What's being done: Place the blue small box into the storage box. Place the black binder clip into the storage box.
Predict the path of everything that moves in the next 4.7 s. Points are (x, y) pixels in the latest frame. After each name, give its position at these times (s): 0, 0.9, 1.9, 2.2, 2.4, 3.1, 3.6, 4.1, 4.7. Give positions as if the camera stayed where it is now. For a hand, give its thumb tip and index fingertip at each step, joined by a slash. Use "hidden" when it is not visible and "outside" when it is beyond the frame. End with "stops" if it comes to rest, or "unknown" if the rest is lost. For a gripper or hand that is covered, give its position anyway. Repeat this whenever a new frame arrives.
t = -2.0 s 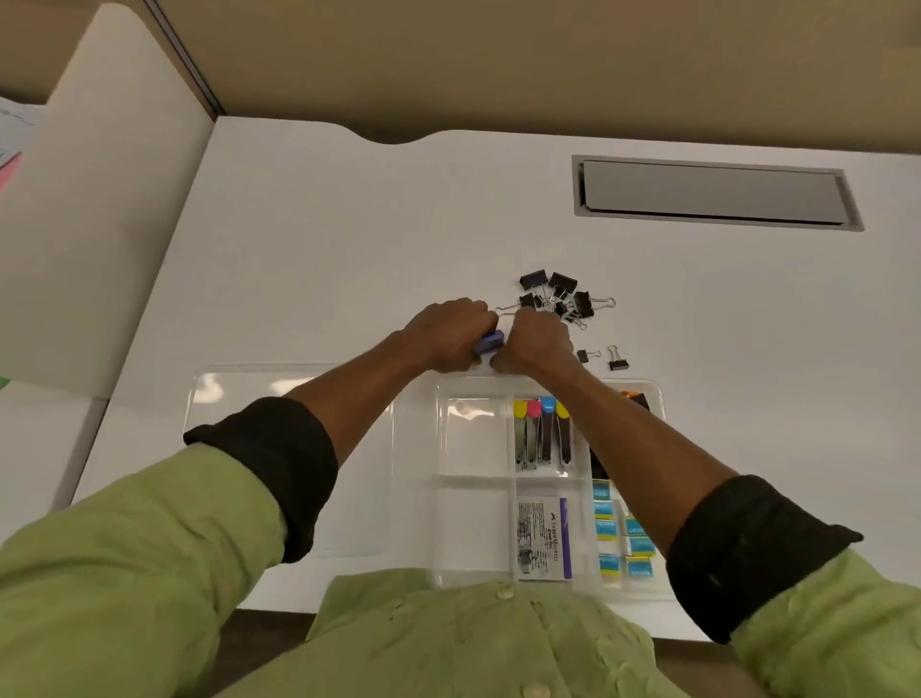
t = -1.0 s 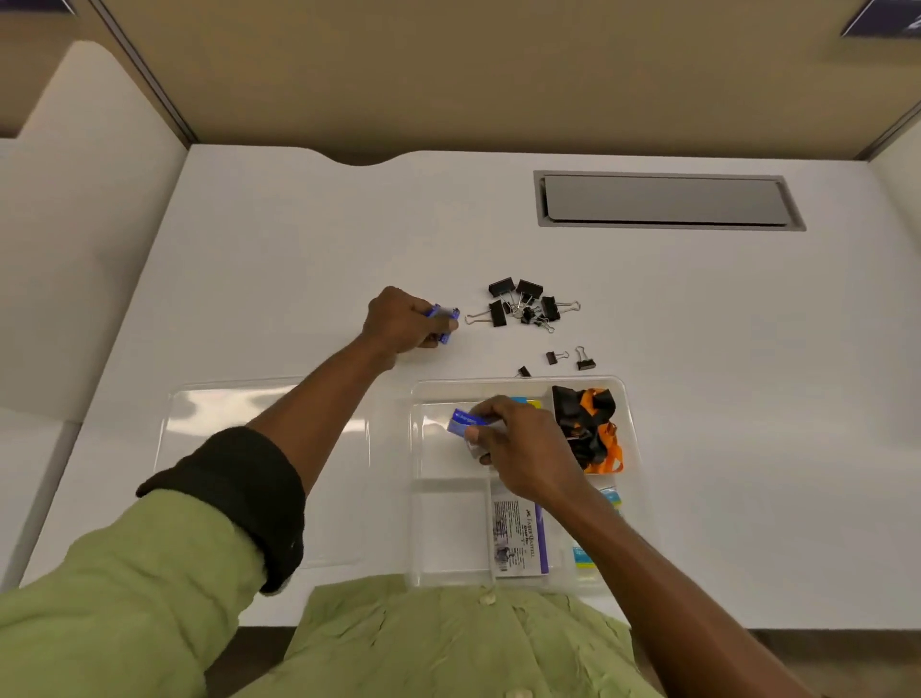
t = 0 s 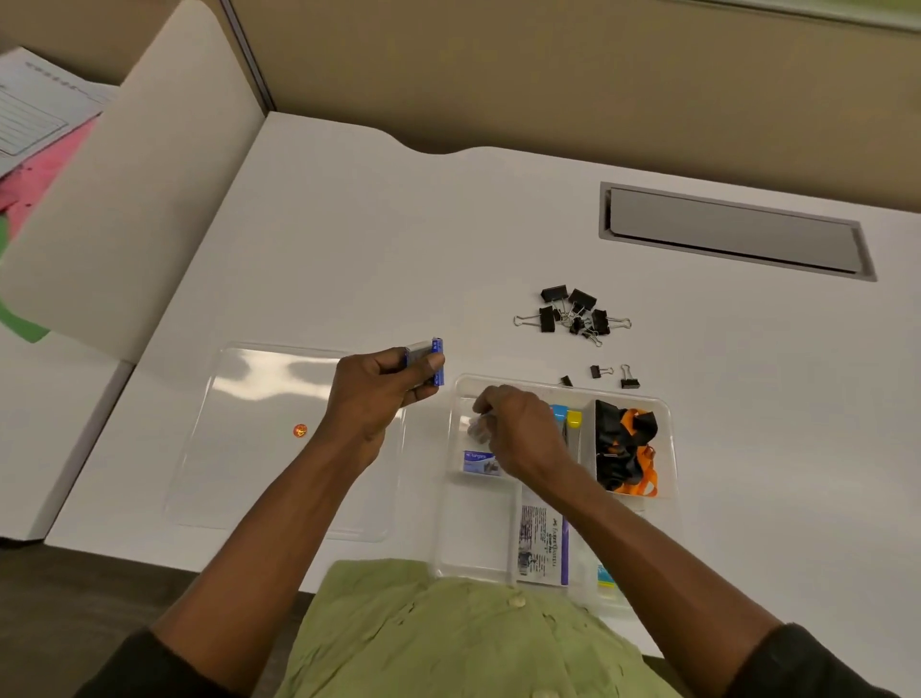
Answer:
small blue box: (436, 361) (435, 394) (486, 413) (497, 400) (468, 414) (471, 417) stops
small blue box: (417, 355) (418, 387) (458, 413) (427, 408) (421, 413) (473, 433) (466, 461) stops
left hand: (436, 360)/(432, 353) (436, 389)/(432, 383) (479, 418)/(479, 413) (445, 408)/(440, 402) (438, 413)/(433, 410) (470, 418)/(483, 420) (451, 456)/(445, 461) (457, 453)/(433, 468) (541, 333)/(509, 301)
right hand: (490, 432)/(480, 409) (477, 463)/(470, 420) (480, 431)/(485, 392) (499, 412)/(499, 382) (484, 437)/(476, 406) (473, 444)/(482, 417) (490, 450)/(479, 449) (523, 414)/(503, 403) (600, 344)/(643, 303)

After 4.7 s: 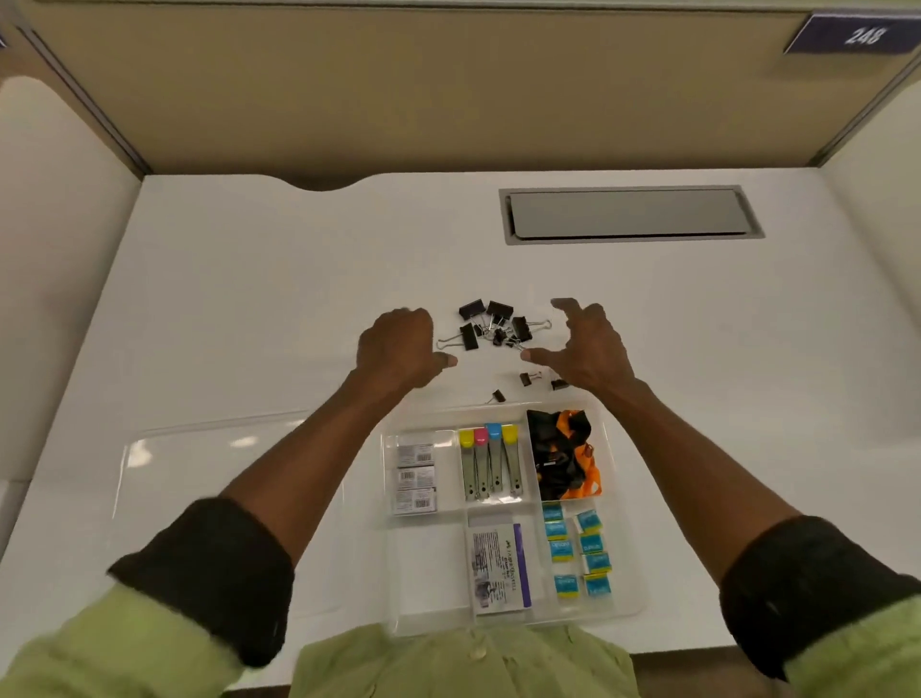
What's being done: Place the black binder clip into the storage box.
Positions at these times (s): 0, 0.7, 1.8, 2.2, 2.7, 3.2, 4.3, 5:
pair of large black binder clips: (469, 324) (477, 328) (469, 336) (447, 317) (438, 593) (427, 560) stops
bunch of black binder clips: (509, 319) (498, 326) (514, 336) (516, 339) (515, 348) (513, 355) (449, 499) (428, 591)
left hand: (458, 357)/(422, 330) (467, 338)/(468, 312) (454, 333)/(459, 326) (461, 326)/(459, 304) (392, 612)/(418, 594) (396, 534)/(382, 513) (389, 535)/(377, 543) (388, 535)/(378, 545)
right hand: (518, 354)/(553, 304) (489, 344)/(502, 311) (508, 350)/(509, 343) (516, 350)/(508, 346) (510, 380)/(506, 349) (504, 364)/(505, 359) (440, 524)/(429, 520) (456, 389)/(473, 302)

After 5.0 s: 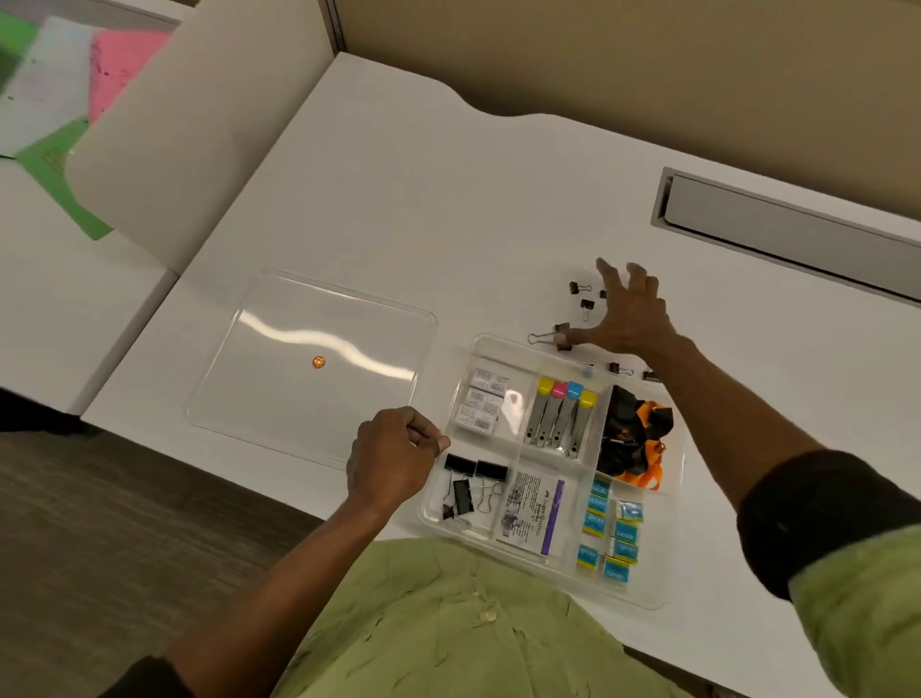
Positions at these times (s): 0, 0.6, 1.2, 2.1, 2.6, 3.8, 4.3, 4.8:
large black binder clip: (561, 337) (563, 324) (573, 322) (479, 473) (481, 484) stops
bunch of small black binder clips: hidden hidden hidden (609, 350) (609, 350) (594, 350) (526, 433) hidden
left hand: (446, 436)/(435, 439) (446, 438)/(434, 441) (445, 435)/(434, 441) (451, 435)/(435, 442) (450, 435)/(433, 444) (450, 436)/(433, 447) (454, 436)/(426, 447) (589, 331)/(566, 298)
right hand: (554, 336)/(600, 264) (565, 345)/(562, 316) (571, 343)/(573, 332) (474, 490)/(463, 468) (592, 363)/(614, 323) (594, 364)/(598, 350) (531, 446)/(515, 431) (629, 363)/(660, 360)

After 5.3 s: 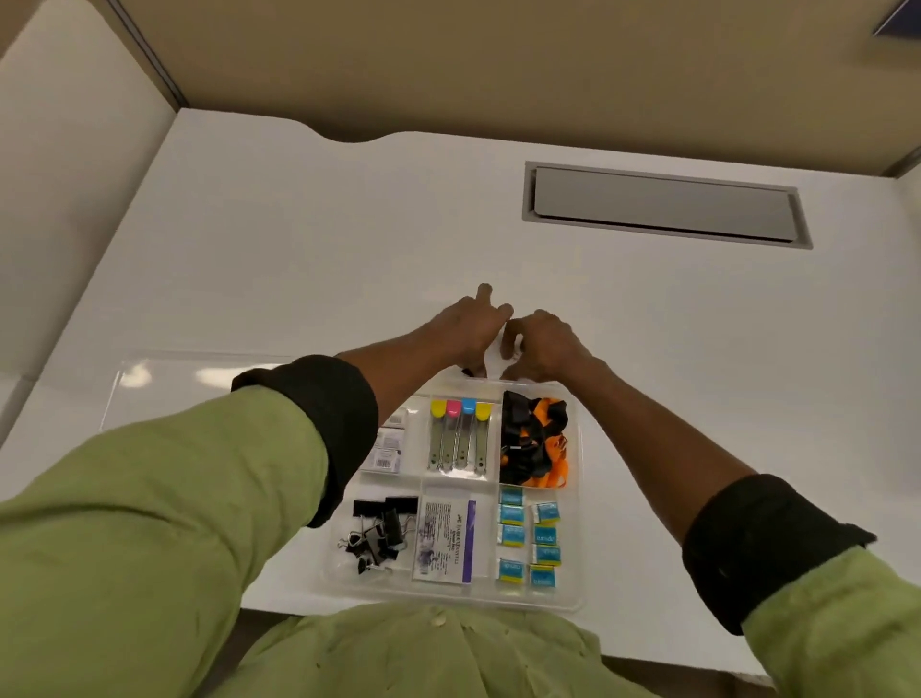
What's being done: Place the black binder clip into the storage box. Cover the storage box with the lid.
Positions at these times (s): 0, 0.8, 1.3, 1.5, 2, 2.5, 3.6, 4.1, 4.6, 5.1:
small black binder clip: (492, 332) (479, 339) (361, 516) hidden hidden hidden hidden hidden hidden hidden
medium black binder clip: (537, 359) (520, 335) (390, 502) (387, 498) (380, 487) (380, 487) (380, 487) (380, 487) (380, 487) hidden
tiny black binder clip: (469, 371) (469, 371) (469, 371) (469, 371) (472, 369) (461, 349) hidden hidden hidden hidden
clear plastic lid: (202, 396) (202, 396) (202, 396) (202, 396) (202, 396) (202, 396) (202, 396) (202, 396) (199, 447) (203, 425)
left hand: (479, 379)/(498, 316) (477, 351)/(478, 338) (371, 535)/(370, 503) (383, 485)/(369, 449) (346, 444)/(336, 453) (343, 442)/(332, 453) (348, 448)/(324, 461) (142, 431)/(110, 435) (156, 446)/(103, 428) (140, 419)/(70, 396)
right hand: (500, 381)/(511, 355) (511, 346)/(518, 338) (377, 519)/(375, 502) (411, 459)/(402, 456) (462, 375)/(481, 359) (457, 359)/(465, 348) (396, 558)/(412, 514) (265, 480)/(286, 434) (209, 483)/(277, 421) (191, 449)/(277, 380)

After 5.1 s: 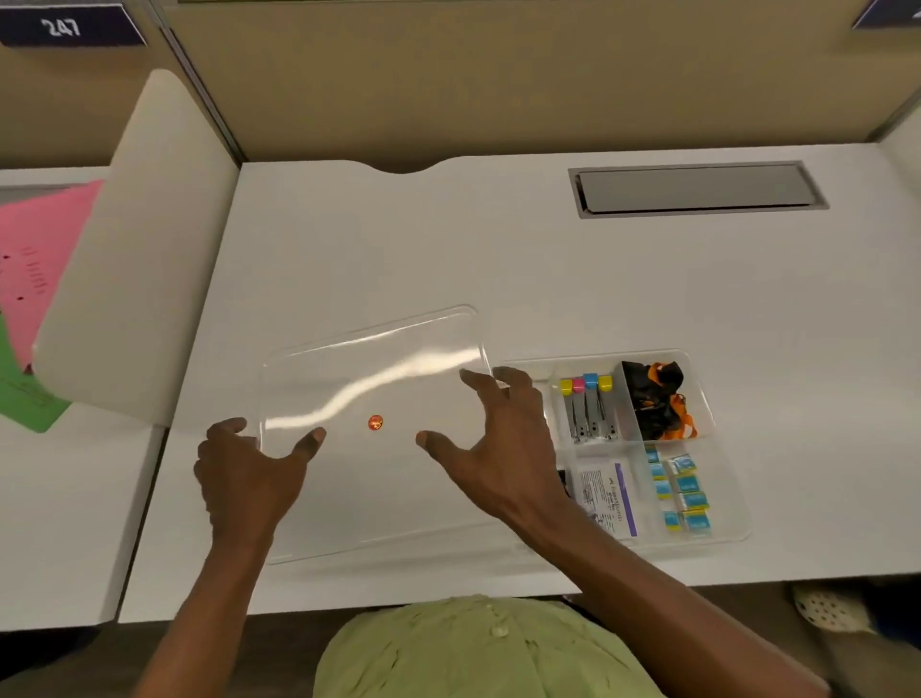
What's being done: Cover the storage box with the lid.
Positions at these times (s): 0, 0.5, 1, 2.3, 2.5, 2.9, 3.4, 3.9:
clear plastic lid: (378, 429) (593, 436) (608, 447) (605, 439) (602, 434) (597, 426) stops
left hand: (322, 432)/(245, 424) (522, 440)/(462, 412) (550, 464)/(504, 441) (578, 438)/(516, 373) (576, 433)/(515, 370) (570, 413)/(510, 344) (567, 407)/(510, 338) (555, 399)/(504, 352)
right hand: (421, 433)/(466, 367) (656, 458)/(687, 400) (670, 478)/(693, 420) (642, 437)/(681, 372) (640, 429)/(675, 367) (636, 422)/(671, 359) (633, 417)/(666, 355) (633, 413)/(668, 351)

